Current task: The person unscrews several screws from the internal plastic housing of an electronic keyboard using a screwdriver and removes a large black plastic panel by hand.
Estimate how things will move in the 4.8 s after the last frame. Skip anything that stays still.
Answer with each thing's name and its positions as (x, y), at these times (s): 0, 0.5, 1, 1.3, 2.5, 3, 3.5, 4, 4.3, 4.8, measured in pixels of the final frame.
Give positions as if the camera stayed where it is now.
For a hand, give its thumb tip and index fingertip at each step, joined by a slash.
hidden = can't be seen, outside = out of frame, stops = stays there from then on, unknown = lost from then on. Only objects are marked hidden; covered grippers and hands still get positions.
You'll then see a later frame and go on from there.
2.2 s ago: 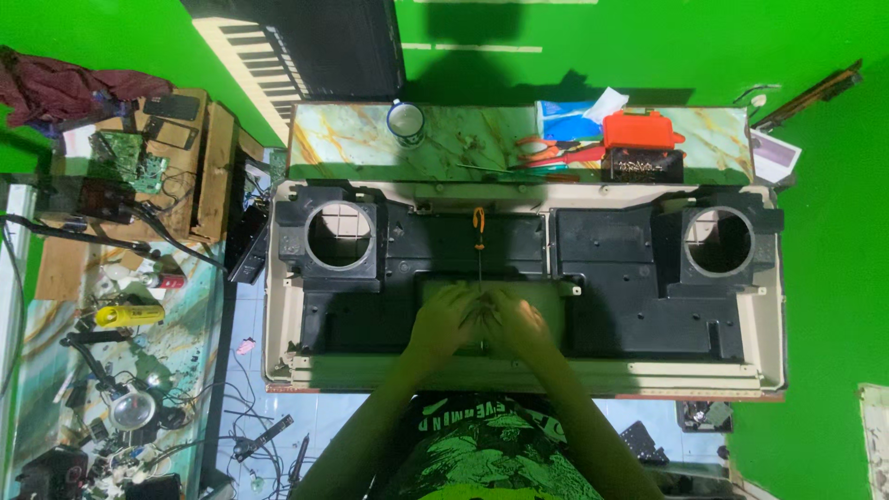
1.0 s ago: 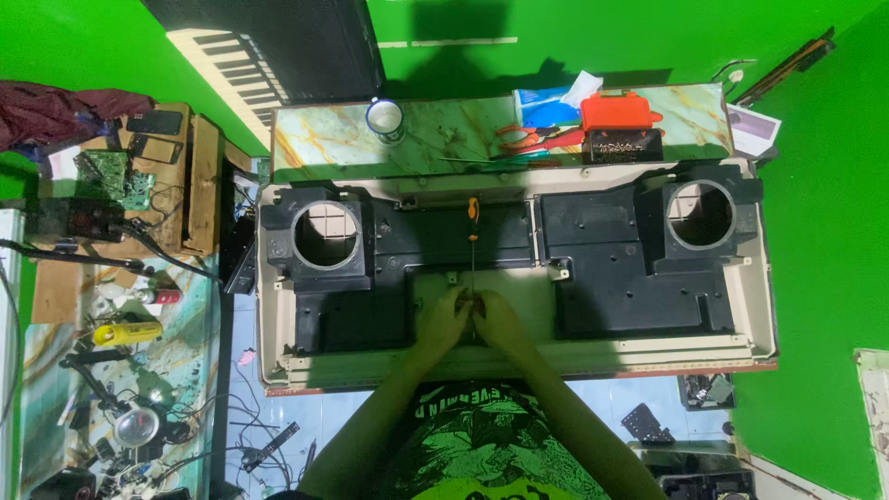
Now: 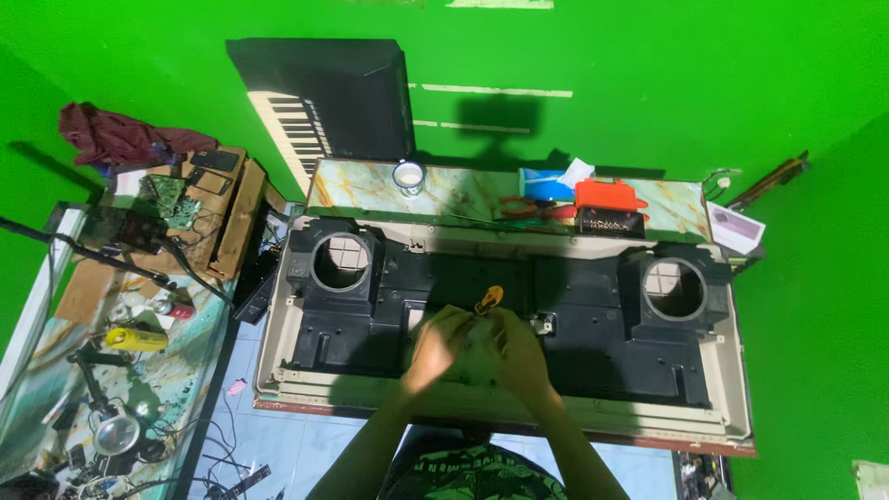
long screwdriver with orange and black handle: (483, 307) (476, 292) (443, 256) (432, 246) (430, 252) stops
left hand: (467, 326)/(469, 314) (460, 309)/(464, 295) (442, 278)/(444, 257) (438, 265)/(435, 249) (434, 268)/(436, 251) stops
right hand: (485, 338)/(489, 310) (465, 298)/(471, 286) (434, 267)/(438, 248) (434, 239)/(428, 240) (436, 239)/(432, 246) (437, 243)/(433, 248) (435, 237)/(431, 243) (436, 241)/(430, 246) stops

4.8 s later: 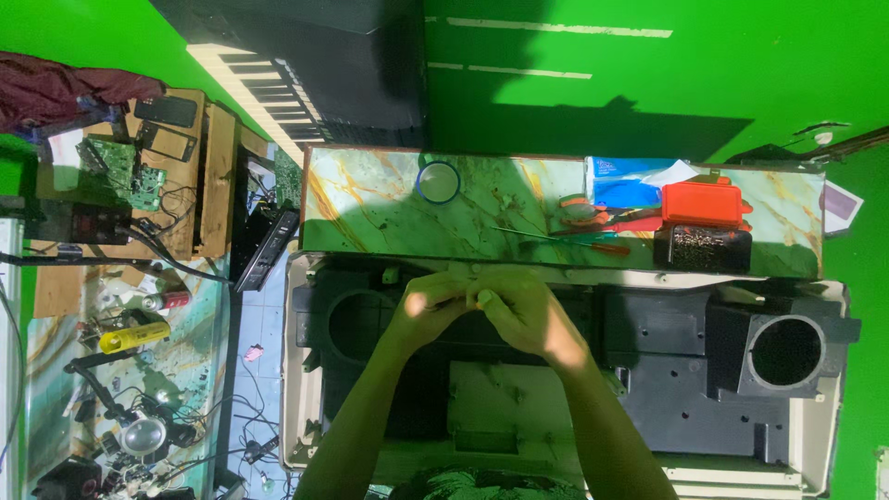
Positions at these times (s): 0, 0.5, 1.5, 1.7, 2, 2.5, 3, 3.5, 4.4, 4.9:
right hand: (485, 298)/(477, 300) (476, 305)/(465, 293) (476, 293)/(482, 285) (478, 294)/(485, 284) (475, 296)/(483, 287) (470, 306)/(475, 291) (476, 293)/(485, 283) (475, 299)/(480, 286) (473, 298)/(475, 276) (466, 311)/(460, 291)

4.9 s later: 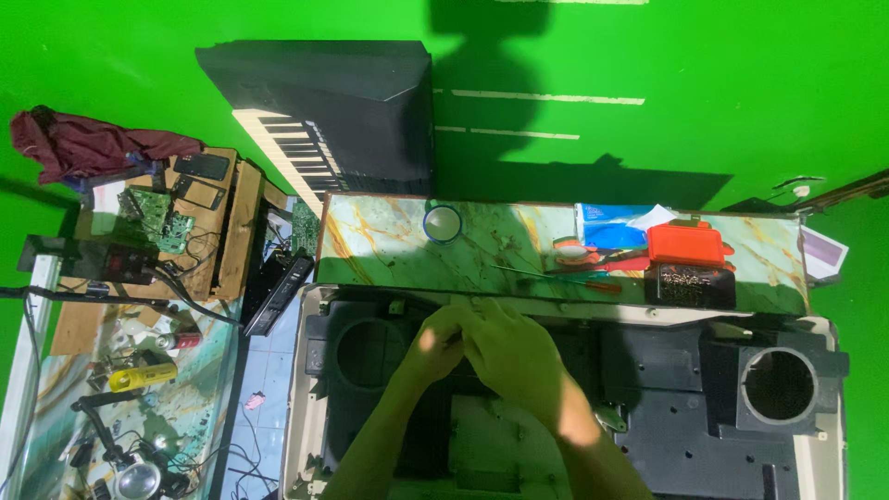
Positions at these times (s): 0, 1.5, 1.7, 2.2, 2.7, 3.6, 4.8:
left hand: (469, 336)/(475, 324) (470, 331)/(472, 316) (470, 334)/(473, 319) (471, 325)/(472, 313) (465, 336)/(471, 316) (468, 330)/(471, 306) (458, 319)/(467, 308)
right hand: (467, 339)/(461, 321) (467, 331)/(474, 300) (463, 332)/(469, 302) (460, 326)/(479, 303) (457, 332)/(467, 317) (462, 325)/(464, 315) (456, 324)/(468, 305)

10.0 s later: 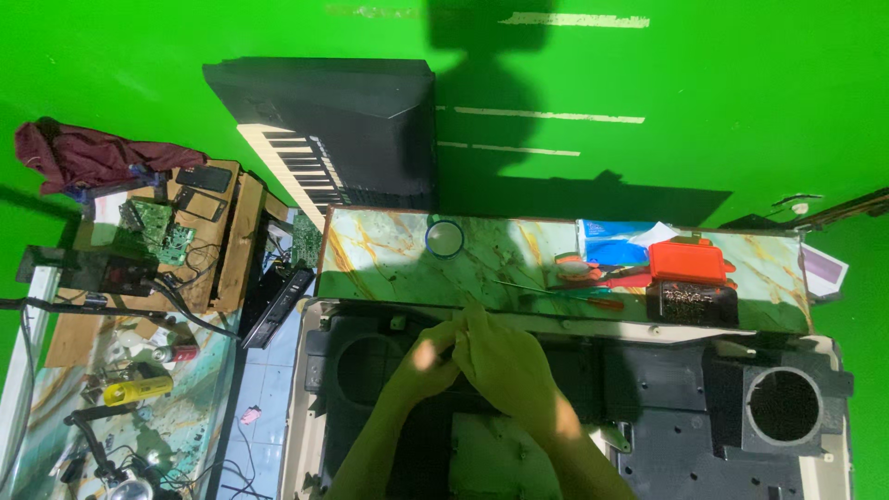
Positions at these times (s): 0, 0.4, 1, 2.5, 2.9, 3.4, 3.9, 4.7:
long screwdriver with orange and black handle: (461, 337) (464, 328) (464, 330) (465, 332) (477, 342) (492, 364) (508, 366) (487, 361)
left hand: (467, 352)/(475, 326) (466, 337)/(465, 317) (465, 348)/(468, 331) (452, 335)/(450, 325) (479, 356)/(479, 342) (492, 382)/(494, 371) (500, 397)/(510, 376) (498, 387)/(500, 369)
right hand: (458, 343)/(469, 321) (457, 338)/(464, 324) (459, 342)/(466, 322) (460, 353)/(462, 323) (473, 375)/(472, 342) (491, 406)/(493, 375) (509, 420)/(514, 385) (505, 438)/(504, 405)

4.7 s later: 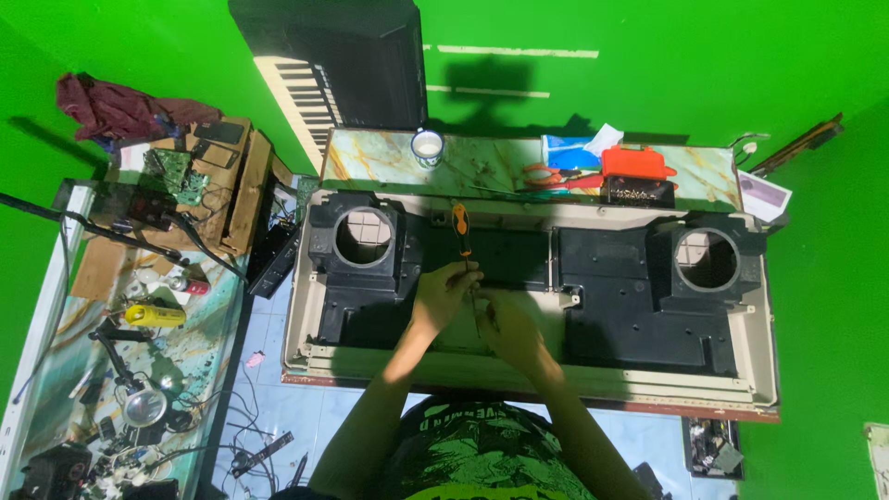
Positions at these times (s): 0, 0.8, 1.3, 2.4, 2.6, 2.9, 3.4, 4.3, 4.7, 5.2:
left hand: (475, 274)/(477, 263) (475, 282)/(472, 272) (475, 304)/(476, 292) (473, 306)/(473, 299) (477, 315)/(476, 309) (483, 317)/(481, 313) (482, 322)/(480, 315) (484, 321)/(480, 313) (488, 320)/(483, 312) (485, 311)/(478, 301)
right hand: (480, 316)/(481, 292) (468, 314)/(466, 310) (463, 312)/(460, 305) (463, 299)/(465, 305) (463, 295)/(463, 298) (470, 300)/(472, 301) (468, 333)/(466, 338) (480, 340)/(482, 344) (480, 326)/(480, 321) (482, 309)/(479, 310)

